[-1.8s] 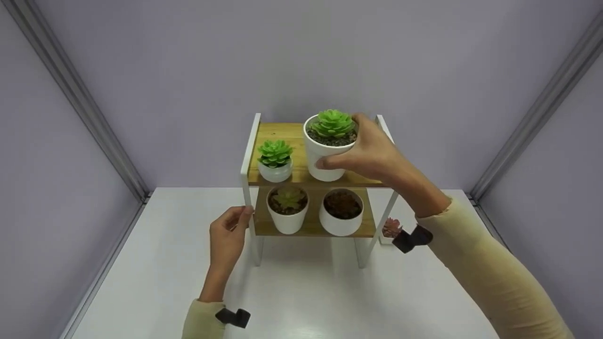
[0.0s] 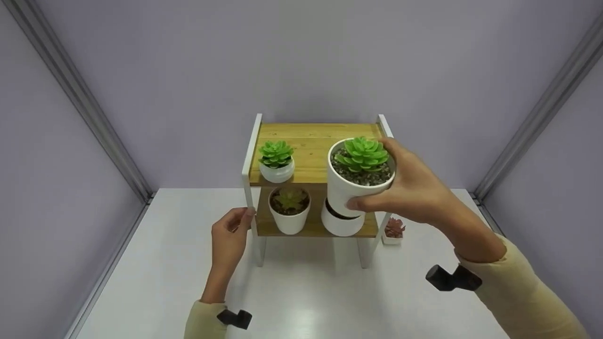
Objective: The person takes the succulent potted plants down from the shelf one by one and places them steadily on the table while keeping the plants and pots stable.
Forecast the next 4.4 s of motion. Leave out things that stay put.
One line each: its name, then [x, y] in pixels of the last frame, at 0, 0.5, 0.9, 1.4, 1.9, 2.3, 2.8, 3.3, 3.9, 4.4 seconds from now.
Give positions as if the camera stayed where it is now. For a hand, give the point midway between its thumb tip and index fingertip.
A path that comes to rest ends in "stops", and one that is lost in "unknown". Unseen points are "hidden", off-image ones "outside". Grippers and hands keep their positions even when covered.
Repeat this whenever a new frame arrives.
green succulent in large white tapered pot: [359, 176] [364, 193] [367, 210] [373, 232] [382, 246] [390, 252] [401, 260] [417, 255] [433, 248] [441, 239]
right hand: [355, 173] [357, 193] [359, 211] [365, 233] [372, 248] [379, 254] [390, 261] [410, 253] [427, 244] [436, 237]

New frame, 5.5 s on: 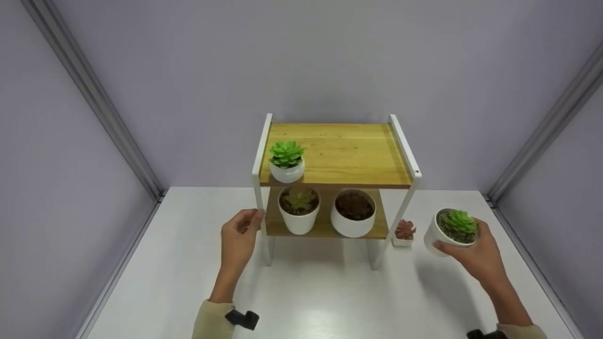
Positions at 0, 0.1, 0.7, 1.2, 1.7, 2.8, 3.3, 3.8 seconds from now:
green succulent in large white tapered pot: [451, 232] [451, 232] [446, 228] [442, 228] [442, 229] [437, 230] stops
right hand: [451, 229] [449, 228] [445, 225] [442, 225] [442, 226] [437, 227] stops

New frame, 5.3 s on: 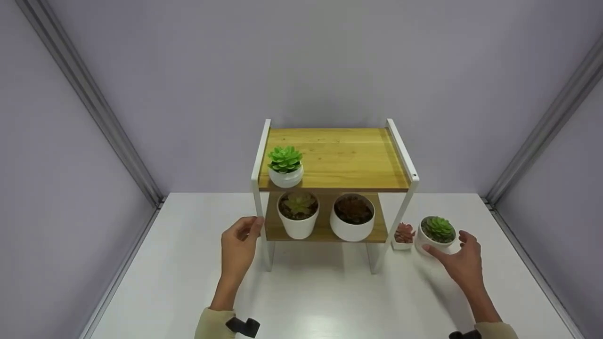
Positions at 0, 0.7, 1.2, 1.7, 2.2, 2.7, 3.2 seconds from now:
left hand: [266, 217] [266, 217] [260, 212] [254, 205] [254, 192] [254, 175] [270, 164]
right hand: [443, 236] [439, 240] [421, 238] [409, 233] [398, 224] [396, 220] [393, 220]

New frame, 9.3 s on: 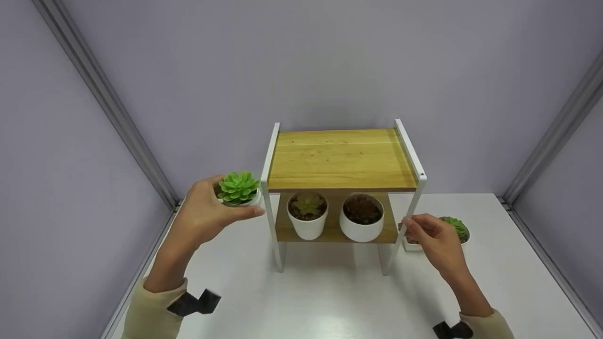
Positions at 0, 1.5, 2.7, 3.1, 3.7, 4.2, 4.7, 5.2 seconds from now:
green succulent in small round white pot: [239, 192] [256, 237] [246, 229] [245, 227] [245, 226] [246, 225] [247, 230] [250, 236]
left hand: [256, 197] [266, 236] [255, 227] [253, 226] [253, 224] [254, 223] [254, 228] [256, 234]

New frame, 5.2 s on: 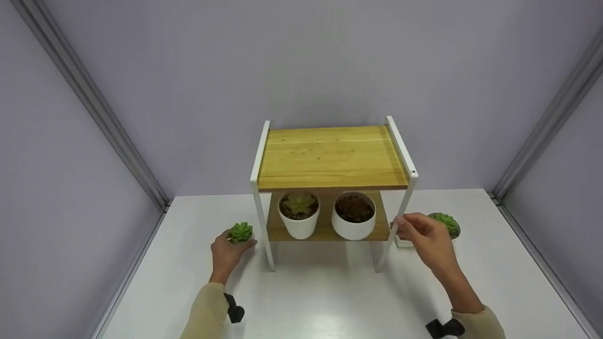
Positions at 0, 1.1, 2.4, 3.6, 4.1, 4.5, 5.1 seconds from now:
left hand: [248, 233] [247, 238] [243, 242] [240, 246] [249, 246] [254, 242] [265, 239]

